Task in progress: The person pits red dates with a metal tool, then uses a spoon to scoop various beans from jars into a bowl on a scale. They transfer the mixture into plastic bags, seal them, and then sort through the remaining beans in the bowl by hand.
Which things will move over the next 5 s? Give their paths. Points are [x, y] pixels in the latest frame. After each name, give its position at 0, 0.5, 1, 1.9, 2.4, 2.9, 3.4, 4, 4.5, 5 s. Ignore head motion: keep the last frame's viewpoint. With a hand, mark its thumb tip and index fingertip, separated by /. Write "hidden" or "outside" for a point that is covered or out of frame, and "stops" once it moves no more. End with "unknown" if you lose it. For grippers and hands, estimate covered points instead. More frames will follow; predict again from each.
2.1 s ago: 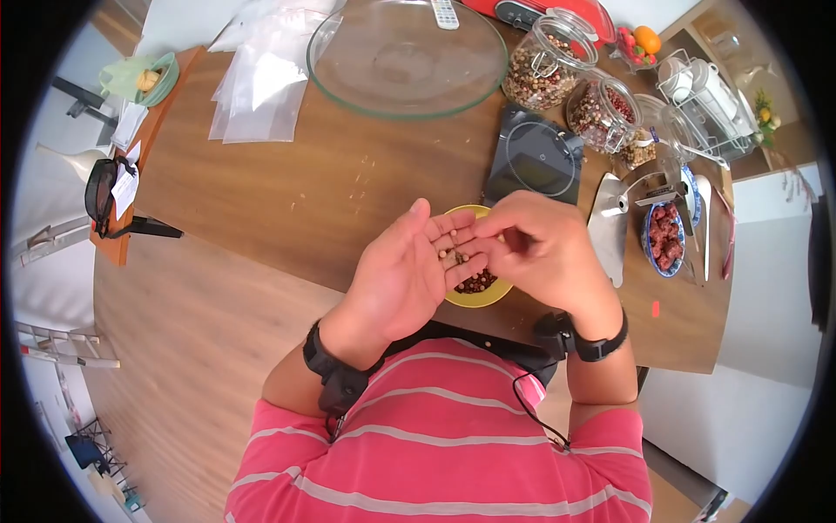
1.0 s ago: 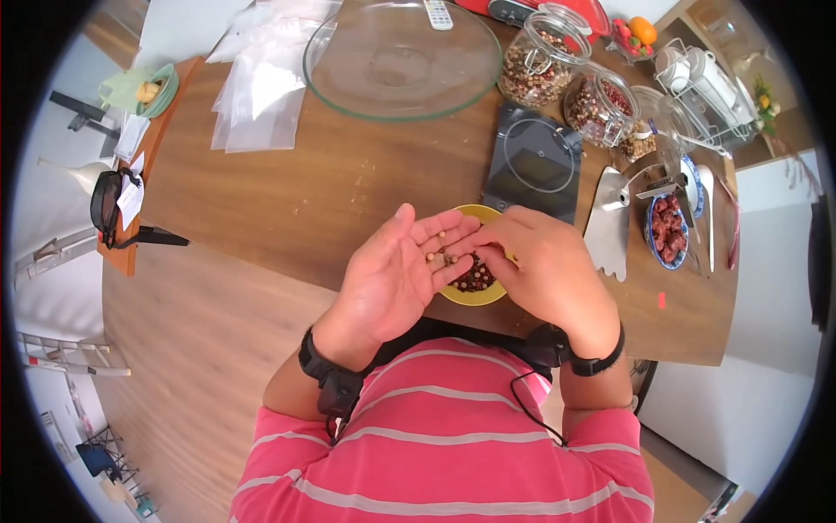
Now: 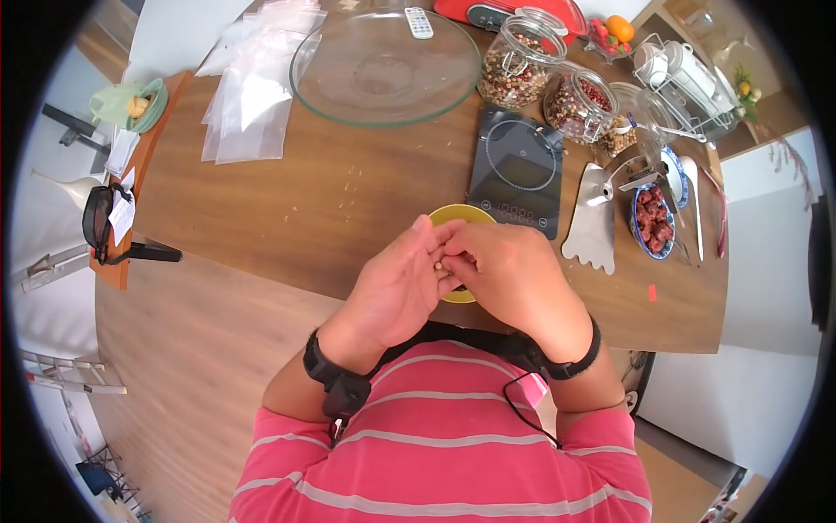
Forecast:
yellow bowl of mixed beans: [460, 252] [460, 252] [460, 252] [460, 252] [460, 252] [460, 252] [460, 252] [459, 230] [461, 248] [460, 250]
small handful of pale soybeans: [438, 265] [403, 249] hidden hidden [658, 90] hidden hidden hidden hidden hidden
left hand: [417, 212]/[473, 227] [365, 207]/[412, 221] [485, 128]/[459, 185] [700, 89]/[686, 106] [684, 62]/[674, 87] [696, 98]/[689, 105] [463, 156]/[451, 150] [424, 253]/[423, 223] [435, 271]/[427, 227] [430, 260]/[429, 237]
right hand: [456, 257]/[459, 255] [494, 246]/[496, 237] [557, 281]/[559, 276] [600, 306]/[601, 302] [599, 305]/[600, 301] [597, 303]/[599, 299] [583, 300]/[585, 295] [521, 243]/[521, 223] [492, 244]/[482, 233] [471, 264]/[445, 263]

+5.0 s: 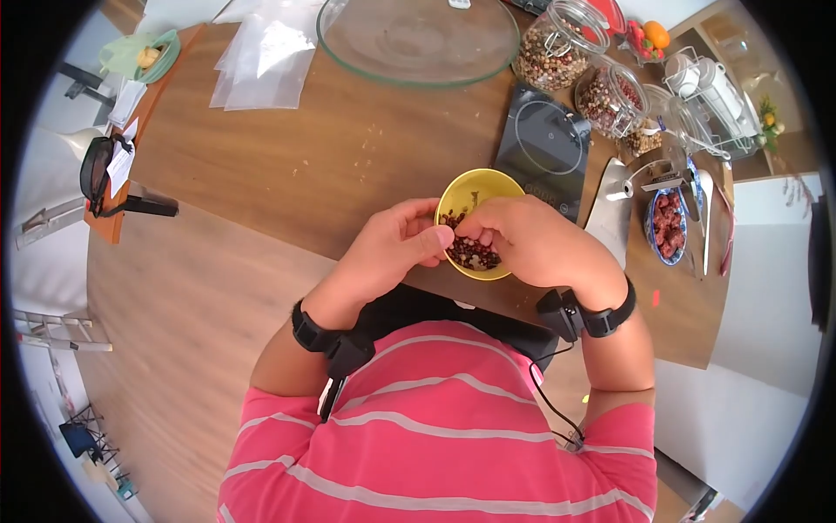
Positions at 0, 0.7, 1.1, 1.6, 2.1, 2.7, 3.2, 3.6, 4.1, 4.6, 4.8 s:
handful of pale soybeans: hidden [477, 228] [500, 222] [509, 235] [517, 247] [530, 239] [501, 241] [454, 228] [465, 234] [470, 241] [477, 242]
left hand: [452, 229]/[450, 206] [452, 230]/[444, 209] [448, 231]/[440, 213] [441, 229]/[438, 213] [439, 231]/[440, 216] [440, 223]/[444, 196] [459, 178]/[519, 198] [411, 172]/[474, 190] [423, 173]/[482, 194] [434, 176]/[487, 196] [449, 178]/[499, 200]
right hand: [493, 240]/[465, 236] [486, 210]/[461, 210] [522, 196]/[490, 198] [502, 221]/[484, 217] [509, 207]/[491, 205] [539, 199]/[516, 194] [528, 212]/[489, 201] [554, 208]/[531, 194] [517, 218]/[507, 199] [485, 245]/[475, 230] [490, 242]/[486, 227]

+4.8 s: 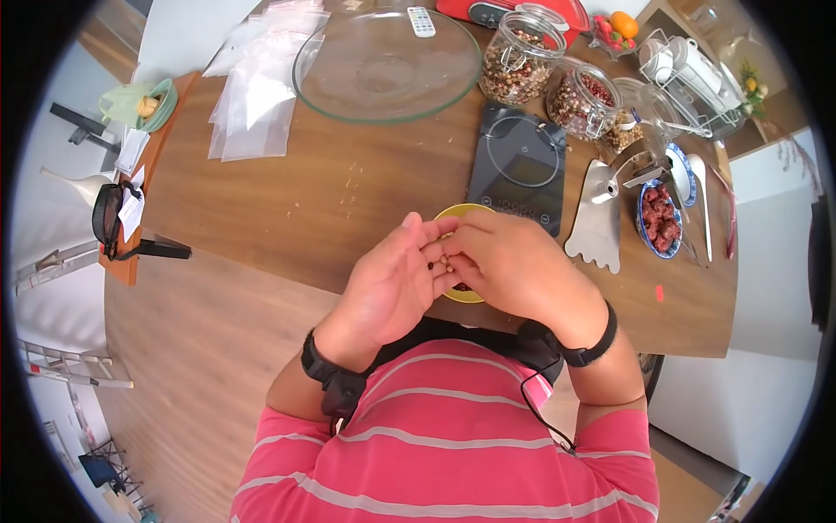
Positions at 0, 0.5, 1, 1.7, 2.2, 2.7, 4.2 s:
yellow bowl of mixed beans: [466, 252] [466, 252] [466, 252] [466, 252] [468, 259] [461, 256] [450, 247]
left hand: [410, 210]/[466, 222] [425, 207]/[475, 216] [426, 201]/[484, 213] [369, 206]/[382, 228] [432, 249]/[426, 230] [429, 240]/[423, 221] [416, 223]/[415, 215]
right hand: [460, 263]/[455, 249] [457, 267]/[450, 262] [450, 262]/[450, 254] [480, 236]/[478, 224] [476, 238]/[463, 230] [476, 249]/[453, 236] [448, 258]/[420, 255]

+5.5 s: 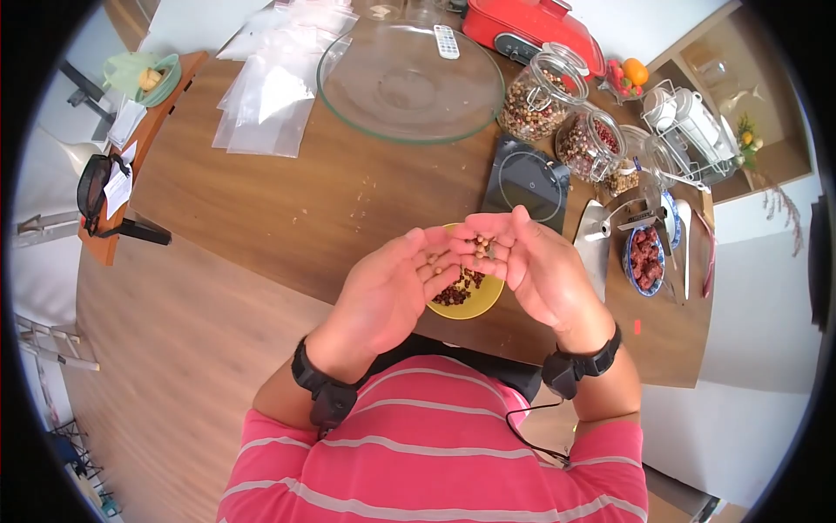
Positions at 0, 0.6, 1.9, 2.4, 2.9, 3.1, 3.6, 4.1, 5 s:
handful of pale soybeans: [435, 264] [452, 273] [431, 270] [378, 256] [406, 258] [431, 248] hidden hidden hidden
left hand: [413, 229]/[455, 234] [422, 221]/[475, 240] [405, 227]/[448, 235] [342, 224]/[381, 227] [370, 213]/[426, 224] [398, 200]/[451, 218] [674, 127]/[660, 144] [716, 144]/[686, 153] [407, 252]/[393, 245]
right hand: [517, 205]/[466, 223] [488, 257]/[463, 240] [491, 277]/[491, 270] [509, 254]/[489, 239] [521, 268]/[520, 254] [497, 306]/[504, 291] [502, 314]/[509, 312] [511, 340]/[511, 327] [513, 326]/[516, 309]

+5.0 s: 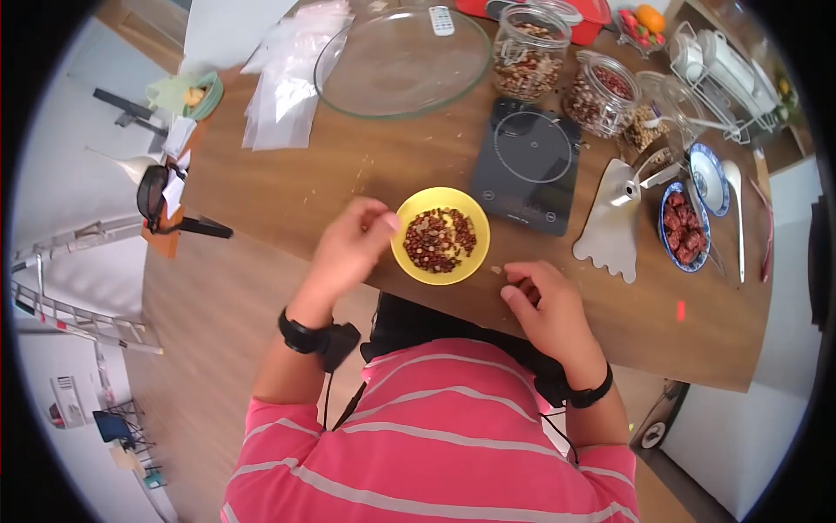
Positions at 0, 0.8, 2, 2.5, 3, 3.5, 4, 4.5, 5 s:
yellow bowl of mixed beans: [440, 235] [435, 210] [433, 241] [433, 234] stops
handful of mixed red and pale beans: hidden hidden hidden [420, 230] [430, 218] [436, 222] [438, 229] [450, 230] [443, 219]
left hand: [391, 219]/[385, 215] [397, 209]/[394, 200] [398, 230]/[396, 225] [394, 228]/[398, 221] [410, 233]/[405, 209] [418, 226]/[423, 211] [400, 224]/[400, 211] [376, 226]/[396, 209] [350, 205]/[398, 203]
right hand: [508, 297]/[511, 277] [501, 258]/[500, 251] [435, 262]/[413, 259] [427, 203]/[412, 215] [465, 182]/[429, 199] [454, 203]/[430, 201] [429, 237]/[426, 217] [447, 229]/[433, 223] [439, 218]/[426, 211]

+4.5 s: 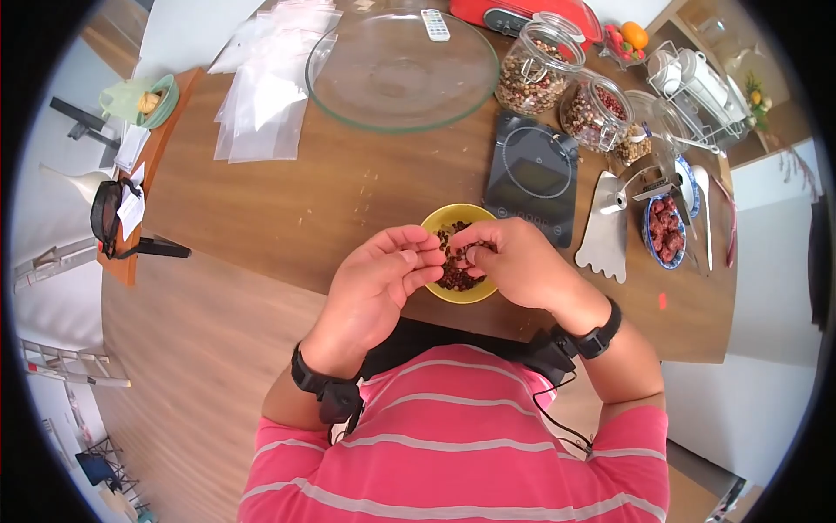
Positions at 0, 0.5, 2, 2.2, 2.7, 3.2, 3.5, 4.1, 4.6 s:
handful of mixed red and pale beans: [475, 251] [478, 243] [429, 251] [433, 254] [441, 253] [447, 247] [453, 253] hidden hidden
left hand: [409, 253]/[425, 233] [386, 234]/[429, 228] [378, 215]/[435, 217] [382, 218]/[438, 221] [424, 232]/[457, 223] [454, 247]/[463, 222] [462, 252]/[471, 231] [451, 250]/[479, 213] [459, 242]/[482, 216]
right hand: [474, 251]/[456, 244] [475, 242]/[458, 235] [484, 228]/[463, 218] [473, 245]/[459, 230] [460, 269]/[458, 258] [476, 268]/[472, 256] [481, 271]/[480, 259] [519, 267]/[528, 265] [522, 272]/[533, 270]

